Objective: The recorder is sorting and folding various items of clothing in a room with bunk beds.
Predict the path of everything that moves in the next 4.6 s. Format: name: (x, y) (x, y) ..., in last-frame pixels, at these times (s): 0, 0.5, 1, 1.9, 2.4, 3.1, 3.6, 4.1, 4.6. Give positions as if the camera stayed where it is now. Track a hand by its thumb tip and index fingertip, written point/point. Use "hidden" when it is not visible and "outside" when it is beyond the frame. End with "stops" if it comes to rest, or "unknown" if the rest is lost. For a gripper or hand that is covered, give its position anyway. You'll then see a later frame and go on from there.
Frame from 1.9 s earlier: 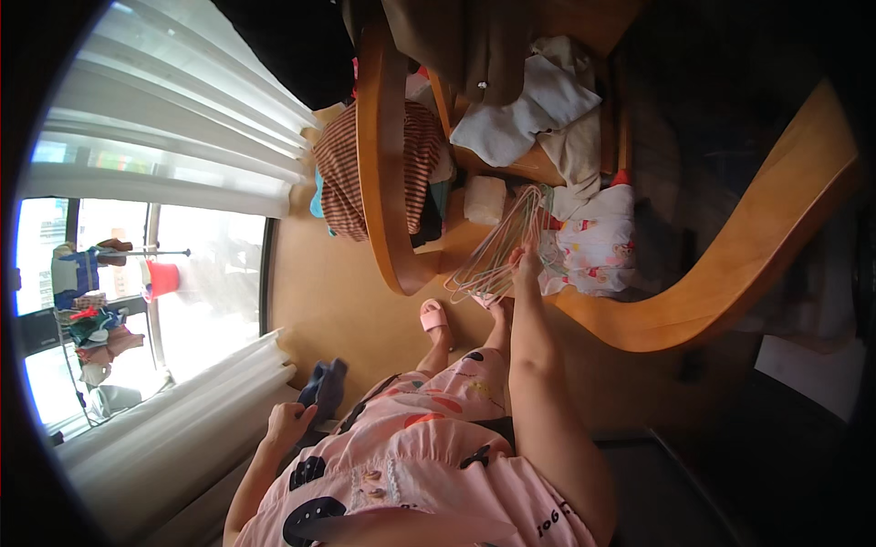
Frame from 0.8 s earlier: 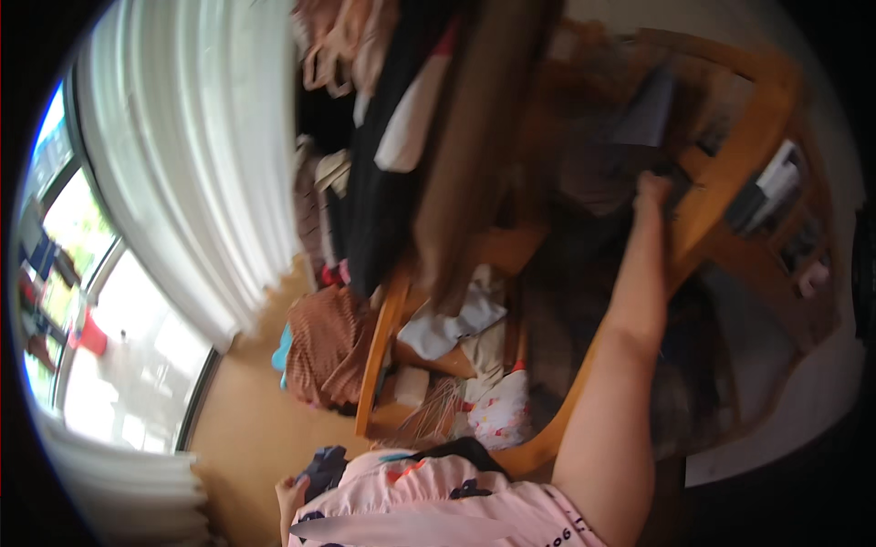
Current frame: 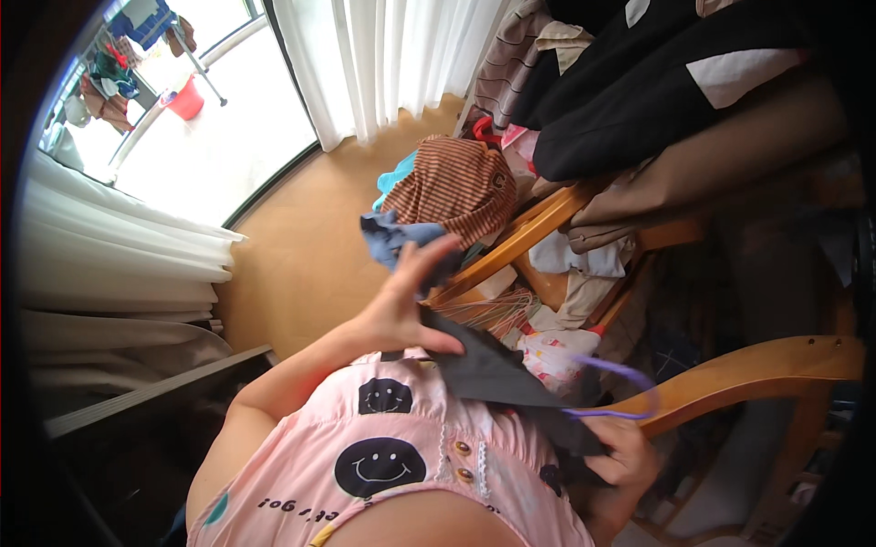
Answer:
dark blue underwear: (394, 239) (414, 294) (373, 308) (389, 294) (342, 295) (366, 309) (324, 333) (298, 417) (347, 390)
dark gray underwear: (500, 376) (485, 306) (498, 317) (416, 341) (364, 317) (402, 313) (390, 333) (402, 409) (425, 364)
purple hanger: (602, 397) (459, 320) (509, 393) (497, 393) (506, 340) hidden hidden hidden hidden
left hand: (454, 344)/(453, 251) (427, 348)/(410, 353) (431, 364)/(403, 362) (397, 323)/(394, 338) (344, 313)/(329, 332) (359, 298)/(342, 320) (298, 300)/(307, 319) (346, 368)/(351, 329) (368, 374)/(366, 358)
right hand: (592, 453)/(583, 425) (501, 373)/(495, 358) (514, 324)/(519, 310) (501, 396)/(496, 388) (526, 341)/(518, 340) (484, 334)/(477, 327) (391, 297)/(387, 309) (419, 415)/(438, 364) (551, 388)/(545, 336)

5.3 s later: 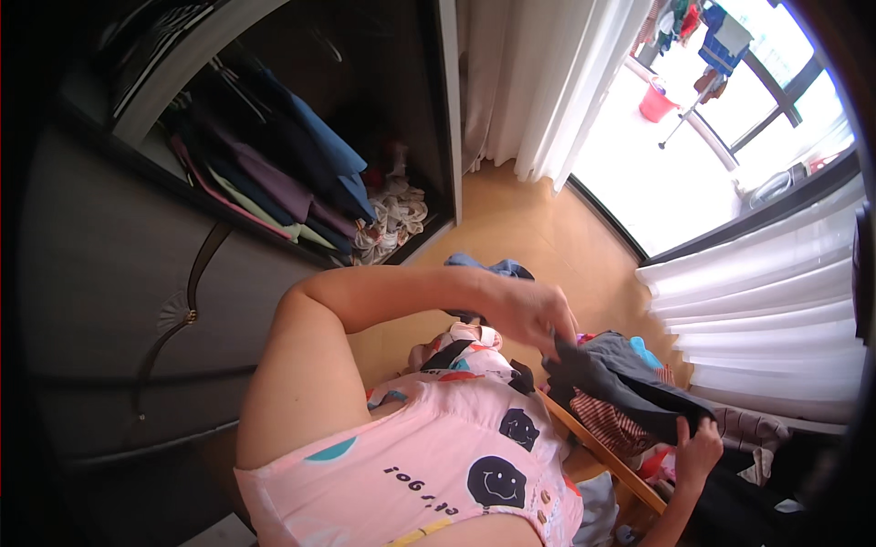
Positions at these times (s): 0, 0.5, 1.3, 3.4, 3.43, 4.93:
dark blue underwear: (490, 271) (502, 308) (509, 304) (533, 269) (534, 278) hidden
dark gray underwear: (623, 383) (627, 337) (612, 352) (627, 336) (616, 329) (567, 327)
left hand: (556, 367)/(556, 366) (551, 285)/(560, 266) (542, 272)/(551, 260) (596, 250)/(582, 248) (603, 259)/(589, 259) (555, 261)/(589, 279)
right hand: (685, 419)/(704, 420) (705, 412)/(721, 406) (690, 416)/(692, 398) (693, 378)/(691, 369) (678, 365)/(676, 354) (594, 319)/(594, 310)

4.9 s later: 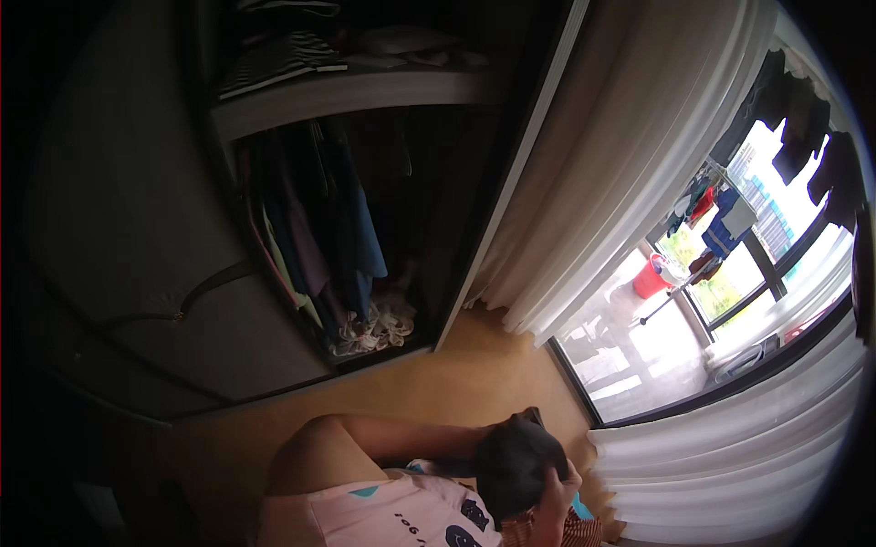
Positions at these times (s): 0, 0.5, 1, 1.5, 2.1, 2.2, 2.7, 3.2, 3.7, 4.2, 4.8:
dark blue underwear: hidden (479, 458) (505, 450) (503, 453) (569, 433) (584, 439) (621, 499) (613, 492) (608, 522) (637, 489) (562, 459)
dark gray underwear: (520, 465) (557, 433) (465, 44) hidden hidden hidden hidden hidden hidden hidden hidden
left hand: (526, 412)/(549, 431) (562, 433)/(573, 412) (443, 7)/(457, 19) (383, 40)/(361, 18) (590, 440)/(607, 433) (605, 446)/(611, 438) (585, 403)/(593, 385) (567, 437)/(589, 438) (602, 417)/(602, 410) (623, 388)/(626, 384) (612, 379)/(611, 387)
right hand: (544, 463)/(546, 456) (560, 458)/(554, 438) (515, 460)/(509, 457) (513, 456)/(512, 450) (598, 432)/(607, 425) (616, 443)/(624, 439) outside outside outside outside (504, 542)/(518, 536)

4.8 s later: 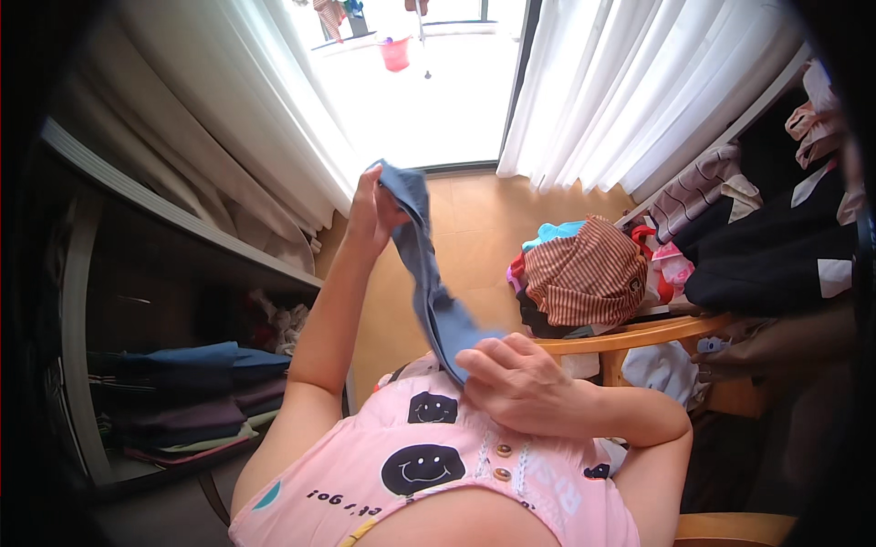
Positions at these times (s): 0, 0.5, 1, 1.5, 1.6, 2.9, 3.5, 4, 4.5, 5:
dark blue underwear: (430, 280) (477, 311) (504, 362) (468, 349) (478, 341) hidden hidden hidden hidden hidden
left hand: (383, 169)/(399, 169) (484, 278)/(518, 257) (457, 342)/(474, 357) (474, 355)/(487, 354) (458, 346)/(473, 342) (213, 13)/(203, 3) (410, 225)/(411, 208) (608, 341)/(626, 308) (600, 338)/(616, 307) (673, 497)/(700, 460)
right hand: (490, 400)/(493, 382) (515, 278)/(523, 265) (593, 395)/(603, 376) (499, 387)/(475, 344) (509, 372)/(492, 349) (494, 291)/(486, 291) unknown

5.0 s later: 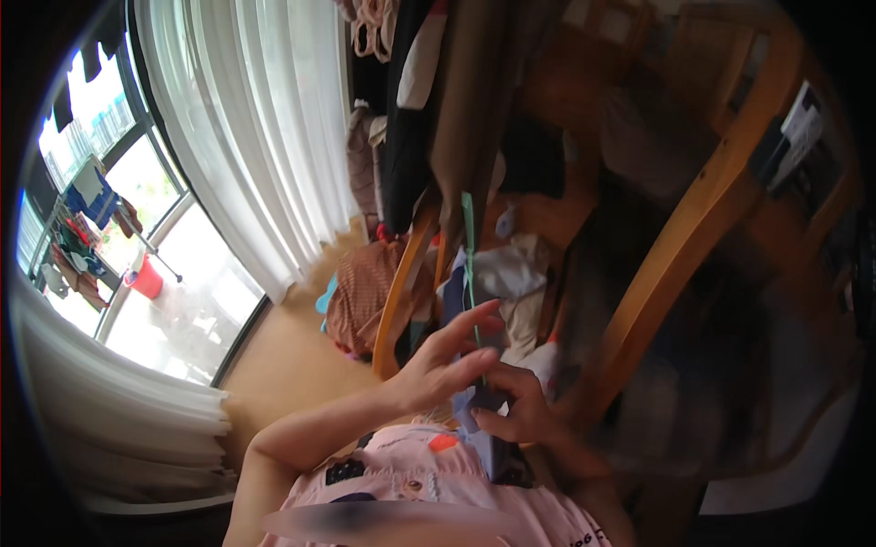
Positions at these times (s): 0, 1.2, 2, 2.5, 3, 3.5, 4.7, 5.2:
light blue underwear: (475, 397) (493, 484) (539, 502) (496, 468) (480, 525) (452, 471) outside (424, 504)
green hanger: (469, 273) (428, 408) (468, 374) hidden hidden hidden hidden hidden
left hand: (486, 350)/(489, 303) (408, 435)/(424, 430) (468, 396)/(467, 376) (494, 512)/(511, 502) (396, 460)/(408, 458) (337, 373)/(340, 361) (374, 507)/(408, 522) (398, 518)/(422, 508)
right hand: (481, 409)/(480, 394) (501, 510)/(514, 511) (542, 530)/(551, 534) (496, 521)/(507, 521) outside (590, 475)/(602, 479) outside (402, 539)/(395, 501)

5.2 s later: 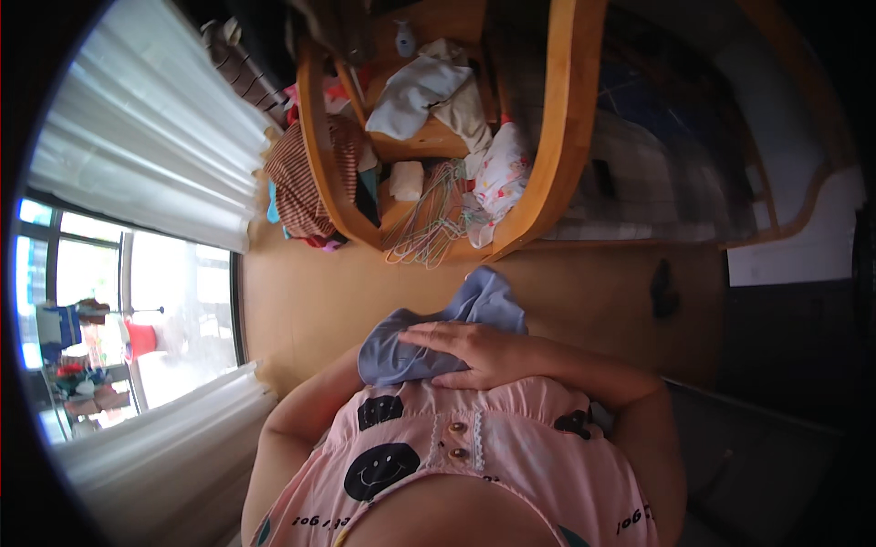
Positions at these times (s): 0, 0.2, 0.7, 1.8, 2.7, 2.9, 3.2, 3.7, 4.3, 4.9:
light blue underwear: (445, 328) (427, 325) (616, 203) hidden hidden hidden hidden hidden hidden hidden
pale pink underwear: hidden hidden hidden outside outside outside outside outside (460, 196) (432, 239)
white hanger: hidden hidden hidden hidden outside outside outside outside (485, 149) (447, 228)
left hand: (430, 363)/(450, 339) (406, 336)/(430, 314) (430, 245)/(437, 234) (738, 178)/(750, 175) (362, 93)/(352, 97) (354, 100)/(346, 101) (356, 94)/(349, 96) (356, 87)/(343, 94) (400, 159)/(392, 145) (371, 242)/(374, 230)
right hand: (443, 385)/(411, 341) (466, 340)/(444, 308) (632, 200)/(630, 196) (650, 68)/(643, 63) outside outside outside outside (552, 237)/(543, 240) (503, 241)/(502, 239)

